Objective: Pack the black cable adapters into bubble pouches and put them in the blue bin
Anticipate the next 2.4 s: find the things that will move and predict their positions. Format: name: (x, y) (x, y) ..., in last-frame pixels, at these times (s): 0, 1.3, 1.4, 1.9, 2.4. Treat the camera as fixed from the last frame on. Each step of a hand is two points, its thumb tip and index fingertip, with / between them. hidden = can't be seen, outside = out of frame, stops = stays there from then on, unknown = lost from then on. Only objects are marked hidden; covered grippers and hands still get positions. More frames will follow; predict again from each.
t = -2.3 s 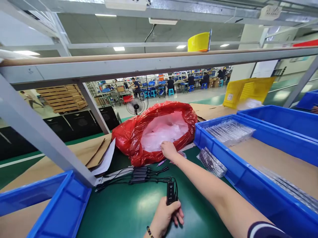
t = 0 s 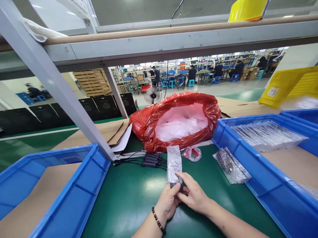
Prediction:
black cable adapter: (175, 182) (183, 187) (183, 185) (208, 162) (224, 162)
clear bubble pouch: (174, 165) (183, 187) (183, 186) (208, 160) (224, 161)
left hand: (179, 182)/(183, 180) (192, 196)/(188, 185) (191, 195)/(188, 187) (187, 188)/(184, 184) (186, 185)/(185, 186)
right hand: (180, 192)/(174, 173) (183, 180)/(182, 179) (182, 179)/(181, 178) (208, 160)/(203, 154) (225, 163)/(218, 159)

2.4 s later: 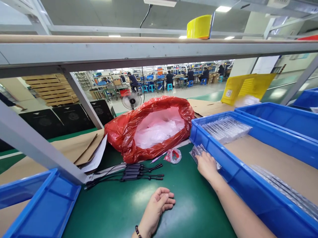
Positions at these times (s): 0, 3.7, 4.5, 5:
black cable adapter: (130, 178) (130, 178) (134, 193) (155, 188)
right hand: (202, 160)/(196, 157) outside (149, 196)/(148, 196) (169, 178)/(172, 177)

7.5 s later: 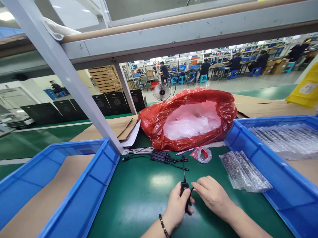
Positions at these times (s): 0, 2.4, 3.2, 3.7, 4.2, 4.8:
black cable adapter: (185, 196) hidden (209, 202) (184, 184) (179, 180) (185, 183)
clear bubble pouch: hidden hidden hidden hidden (189, 152) (204, 162)

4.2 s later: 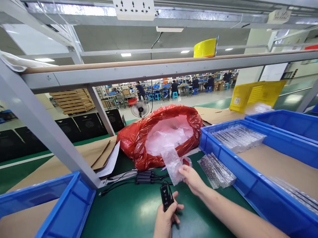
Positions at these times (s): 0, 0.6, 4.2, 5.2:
clear bubble pouch: (172, 165) (186, 172) hidden (173, 182)
left hand: (177, 201)/(178, 200) (183, 206)/(184, 212) unknown
right hand: (177, 167)/(177, 172) (190, 176)/(188, 178) (224, 154)/(226, 160) (178, 191)/(182, 197)

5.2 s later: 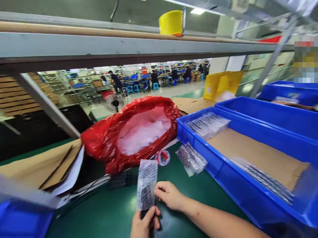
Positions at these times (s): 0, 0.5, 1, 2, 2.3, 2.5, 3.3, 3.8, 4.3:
black cable adapter: hidden (150, 206) (144, 201) (148, 212) (149, 210) (156, 190) (185, 161) hidden hidden
clear bubble pouch: (147, 184) (151, 189) (139, 188) (148, 212) (149, 209) (155, 190) (184, 161) hidden hidden
right hand: (152, 192)/(157, 198) (154, 199)/(157, 206) (152, 217)/(143, 204) (153, 215)/(148, 199) (151, 213)/(146, 199) (160, 192)/(154, 172) (185, 161)/(182, 160) (184, 159)/(181, 159) (187, 161)/(189, 149)

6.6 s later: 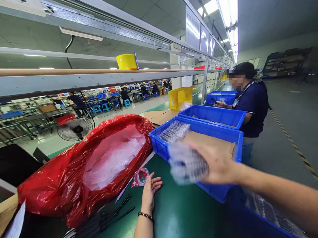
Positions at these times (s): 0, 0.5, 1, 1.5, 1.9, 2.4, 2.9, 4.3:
stack of bubble-wrapped adapters: (188, 163) (215, 150) (215, 156) (216, 155) (215, 156) (215, 156) (215, 156) hidden
left hand: (150, 175)/(154, 173) (153, 175)/(155, 173) (153, 175)/(155, 173) (154, 176)/(156, 174) (154, 176)/(156, 174) (154, 176)/(157, 174) (154, 176)/(157, 175) outside/(114, 236)
right hand: (195, 174)/(185, 144) (219, 157)/(205, 141) (209, 151)/(200, 141) (202, 154)/(202, 155) (196, 154)/(197, 153) (196, 144)/(198, 140) unknown

